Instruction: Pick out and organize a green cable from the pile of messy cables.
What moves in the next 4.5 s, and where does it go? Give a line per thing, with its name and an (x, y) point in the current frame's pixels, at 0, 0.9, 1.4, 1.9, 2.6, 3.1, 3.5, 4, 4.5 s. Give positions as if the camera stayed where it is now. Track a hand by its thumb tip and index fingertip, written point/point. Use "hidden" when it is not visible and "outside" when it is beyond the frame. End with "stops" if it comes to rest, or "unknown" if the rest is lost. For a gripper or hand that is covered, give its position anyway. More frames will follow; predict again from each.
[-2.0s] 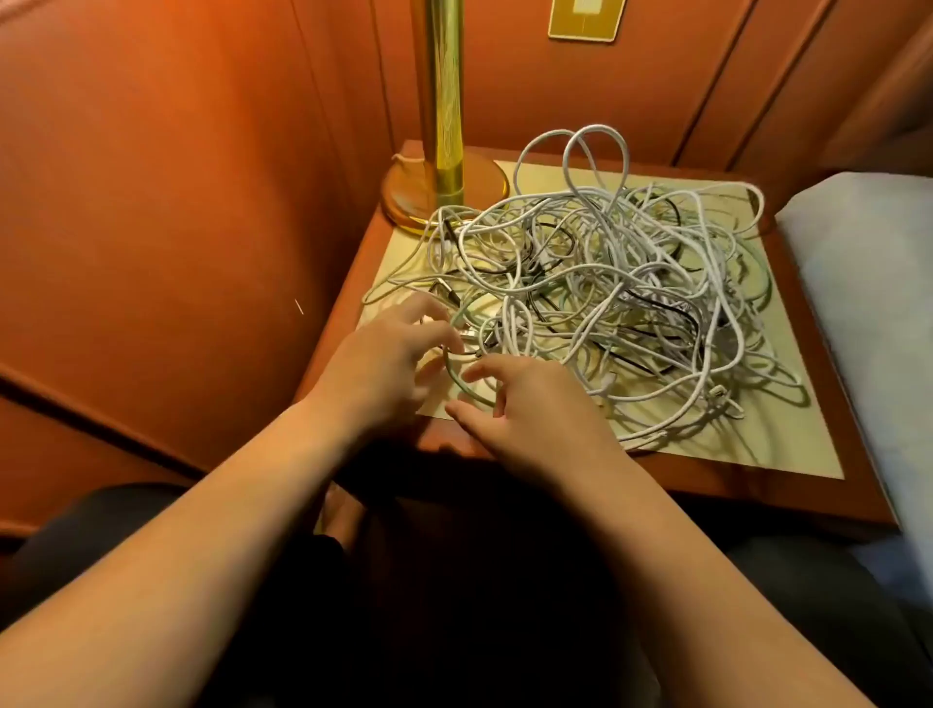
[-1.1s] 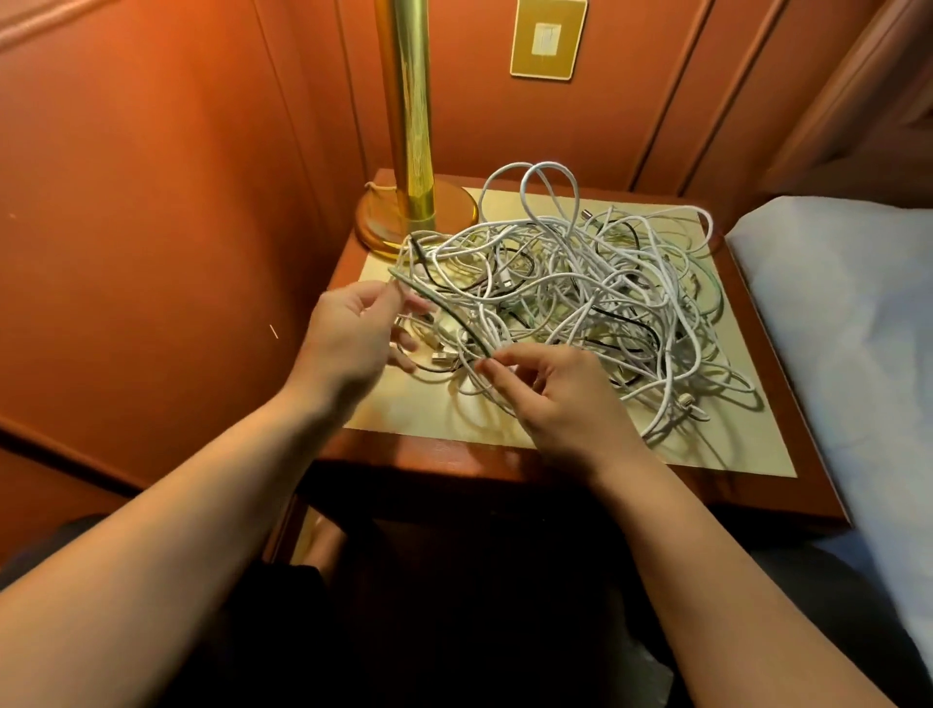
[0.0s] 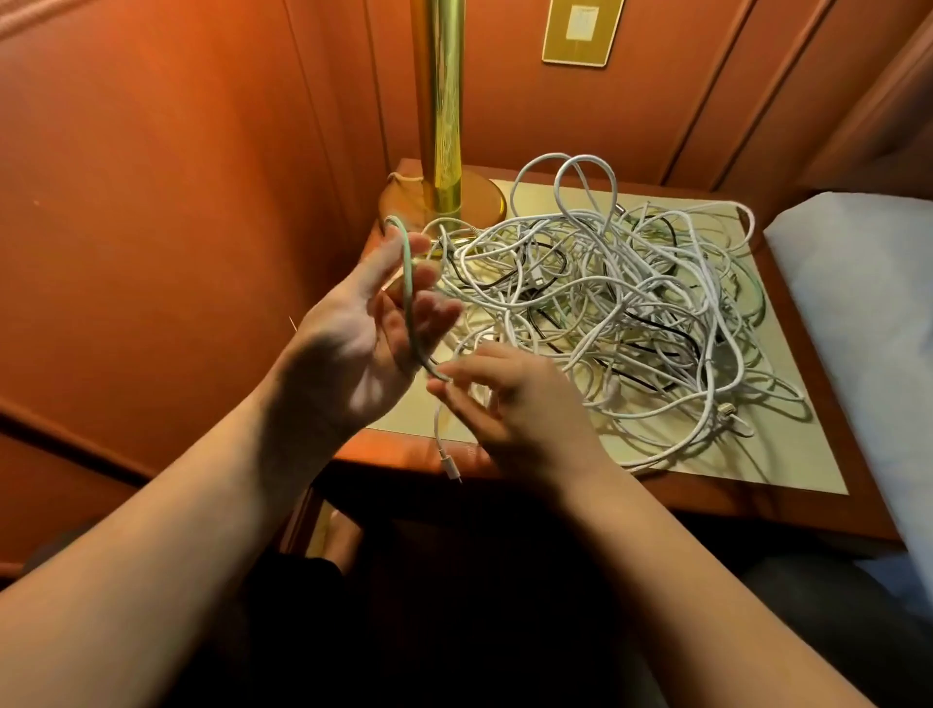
green cable: (408, 299) (336, 206) (414, 236) (422, 246) (480, 340) (387, 184) (468, 340) (499, 396) (302, 103)
left hand: (395, 228)/(432, 247) (301, 189)/(303, 218) (445, 303)/(439, 293) (404, 225)/(409, 260) (511, 321)/(509, 296) (434, 234)/(442, 237) (501, 314)/(497, 272) (510, 291)/(509, 278) (374, 169)/(381, 175)
right hand: (435, 377)/(430, 367) (439, 316)/(440, 275) (451, 311)/(457, 312) (488, 303)/(487, 306) (517, 324)/(487, 303) (508, 294)/(504, 305) (510, 298)/(499, 308) (506, 297)/(508, 312) (518, 282)/(516, 296)

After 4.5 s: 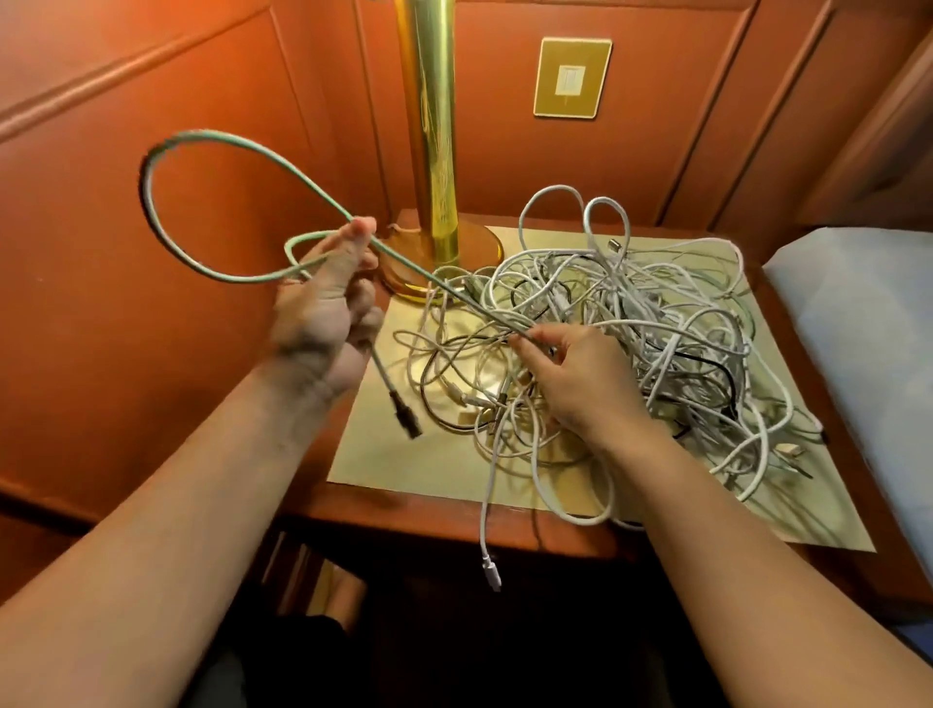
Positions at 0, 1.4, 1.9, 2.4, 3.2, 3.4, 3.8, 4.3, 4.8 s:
green cable: (299, 175) hidden (630, 704) (652, 457) (619, 695) (501, 524) (524, 532) (554, 557) (521, 502)
right hand: (516, 334)/(515, 346) (530, 347)/(513, 347) (687, 443)/(626, 565) (731, 462)/(746, 518) (535, 505)/(539, 547) (508, 517)/(524, 578) (540, 559)/(552, 597) (605, 488)/(625, 491) (517, 514)/(544, 592)

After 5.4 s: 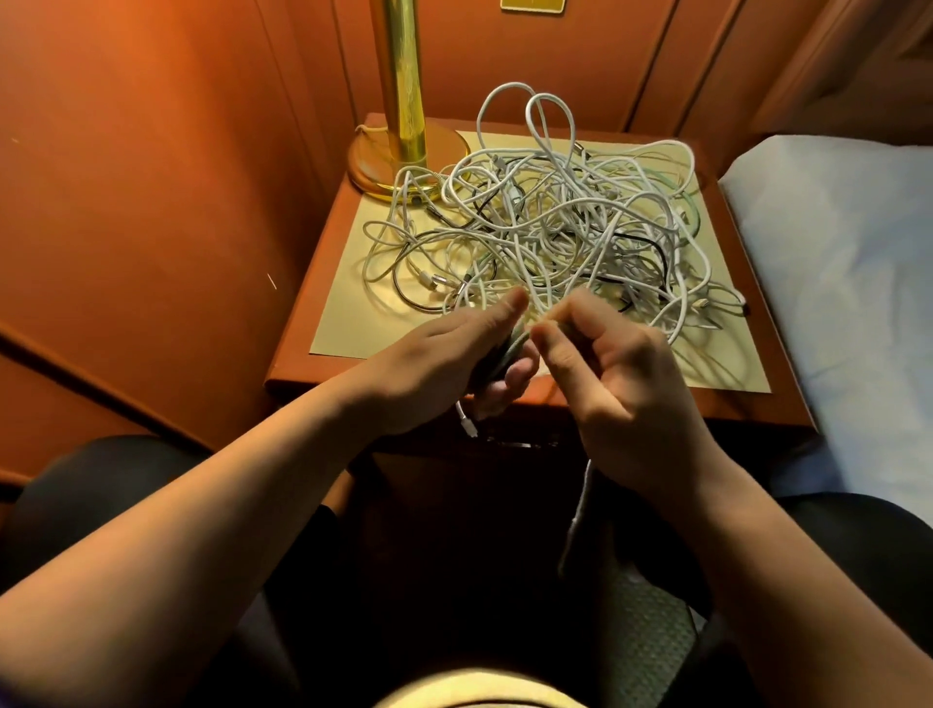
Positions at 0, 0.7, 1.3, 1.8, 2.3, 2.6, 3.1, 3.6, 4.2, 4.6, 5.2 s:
green cable: (504, 355) (484, 337) (504, 361) (462, 318) (497, 314) (518, 388) (517, 376) (482, 330) (491, 339) (496, 344) (499, 362)
left hand: (528, 300)/(515, 390) (505, 306)/(540, 293) (535, 320)/(496, 398) (462, 256)/(505, 301) (524, 319)/(489, 373) (530, 328)/(475, 374) (515, 286)/(484, 344) (468, 259)/(433, 307) (476, 287)/(446, 325) (482, 283)/(452, 323) (497, 290)/(472, 343)
right hand: (541, 323)/(548, 354) (478, 378)/(493, 429) (549, 323)/(551, 344) (495, 371)/(514, 421) (548, 317)/(533, 325) (519, 341)/(509, 363) (525, 330)/(529, 363) (553, 338)/(540, 369) (536, 312)/(508, 334) (539, 318)/(510, 344) (510, 361)/(489, 381)

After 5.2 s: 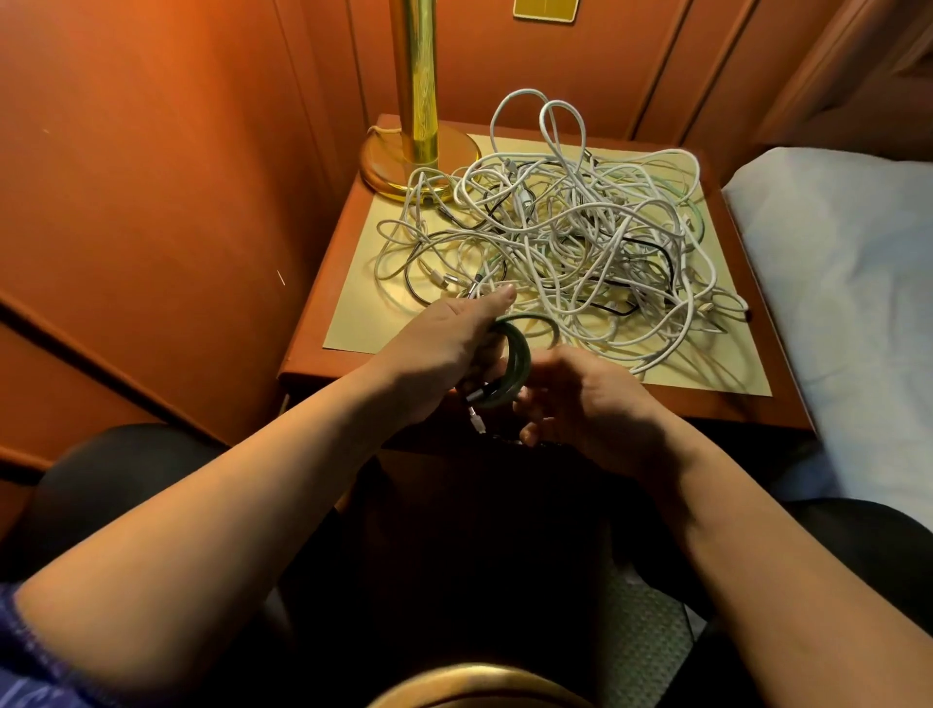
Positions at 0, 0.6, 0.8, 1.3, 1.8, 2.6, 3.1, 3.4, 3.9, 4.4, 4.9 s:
green cable: (513, 359) (497, 327) (491, 336) (484, 388) (488, 359) (494, 379) (540, 321) (545, 325) (526, 324) (518, 320) (507, 317)
left hand: (512, 289)/(488, 340) (475, 253)/(469, 311) (473, 256)/(462, 313) (513, 302)/(473, 351) (498, 250)/(480, 328) (509, 280)/(508, 329) (526, 371)/(483, 329) (530, 349)/(514, 320) (522, 342)/(524, 331) (509, 309)/(490, 280) (502, 296)/(485, 280)
right hand: (524, 359)/(502, 377) (480, 399)/(490, 356) (481, 422)/(489, 414) (472, 488)/(495, 482) (507, 335)/(507, 336) (513, 304)/(526, 348) (593, 273)/(603, 319) (586, 278)/(591, 323) (566, 275)/(569, 323) (560, 277)/(555, 323) (534, 279)/(534, 312)

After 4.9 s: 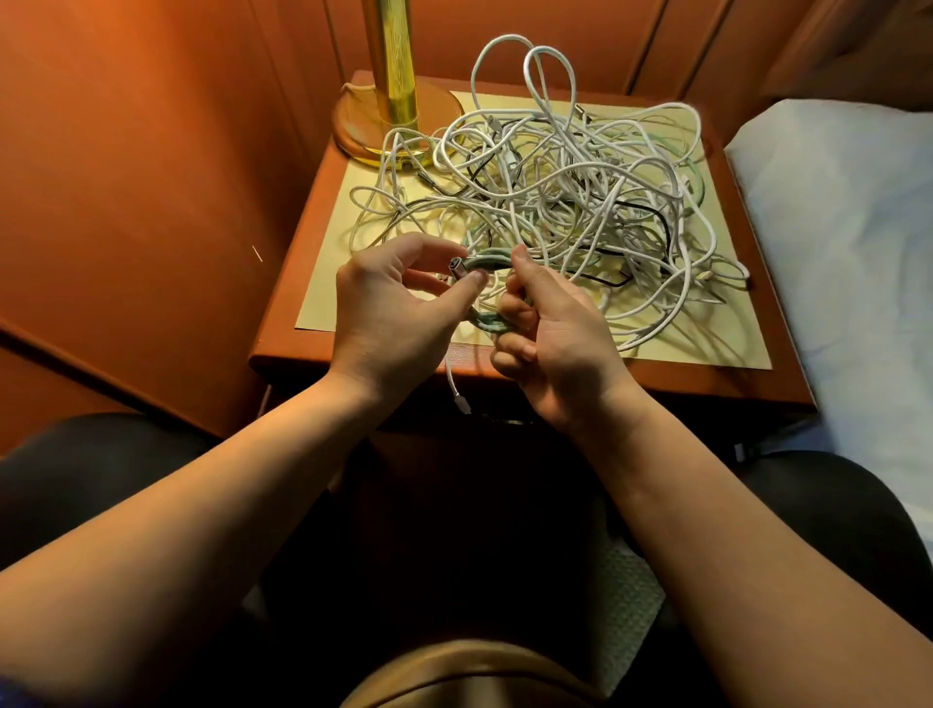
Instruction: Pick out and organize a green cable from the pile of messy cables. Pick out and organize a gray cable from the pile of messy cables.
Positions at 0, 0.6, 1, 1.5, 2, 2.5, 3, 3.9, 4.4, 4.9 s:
green cable: (488, 290) (453, 268) (377, 262) (325, 299) stops
gray cable: hidden (399, 196) (399, 196) (399, 196) (399, 196) (393, 217) (396, 143) (363, 92) (340, 134) (299, 234)
left hand: (482, 267)/(464, 250) (426, 251)/(427, 215) (365, 247)/(357, 225) (330, 292)/(321, 259) (342, 283)/(317, 247) (380, 261)/(384, 236) (342, 117)/(347, 117) (246, 39)/(335, 98) (303, 81)/(292, 102) (341, 74)/(386, 129)
right hand: (517, 248)/(517, 284) (486, 244)/(479, 277) (399, 245)/(405, 273) (331, 313)/(354, 271) (347, 267)/(366, 242) (414, 213)/(411, 195) (472, 164)/(468, 183) (501, 114)/(497, 112) (482, 141)/(479, 143) (433, 193)/(434, 145)

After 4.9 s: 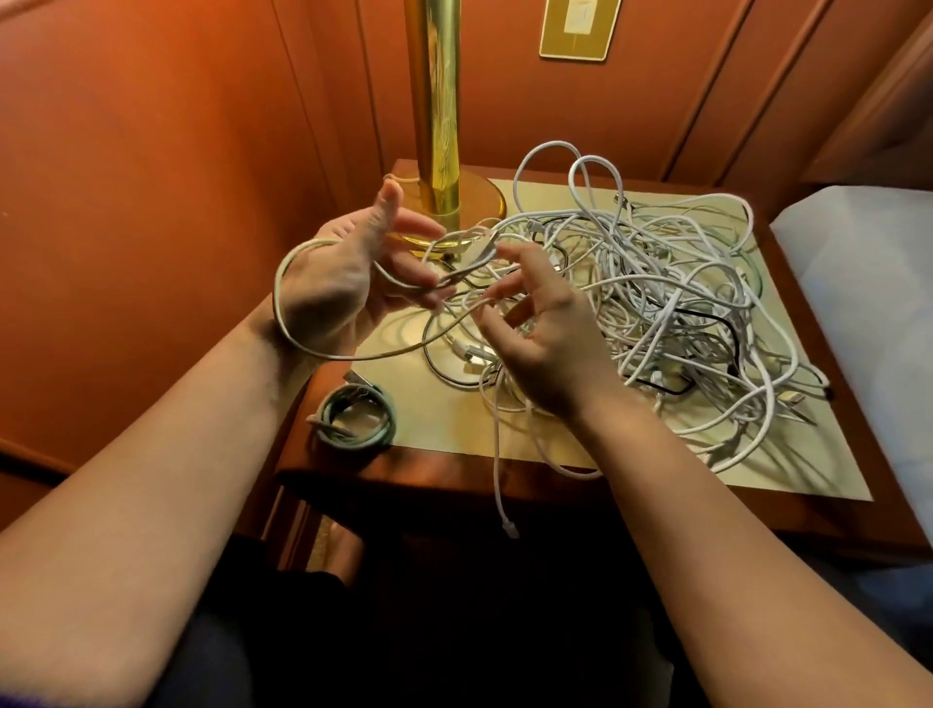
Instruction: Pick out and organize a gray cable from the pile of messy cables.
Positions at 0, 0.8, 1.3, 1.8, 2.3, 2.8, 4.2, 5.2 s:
gray cable: (343, 356) (359, 146) (386, 213) (294, 135) (486, 283) (433, 162) (326, 92) (650, 693)
left hand: (395, 189)/(438, 240) (370, 170)/(398, 243) (468, 266)/(476, 248) (333, 131)/(359, 132) (512, 272)/(520, 243) (437, 166)/(436, 161) (406, 123)/(420, 139) (569, 482)/(601, 431)
right hand: (484, 301)/(485, 253) (517, 271)/(531, 243) (487, 277)/(483, 270) (545, 280)/(541, 266) (535, 258)/(542, 241) (542, 263)/(547, 270) (544, 279)/(547, 281) (613, 464)/(599, 420)

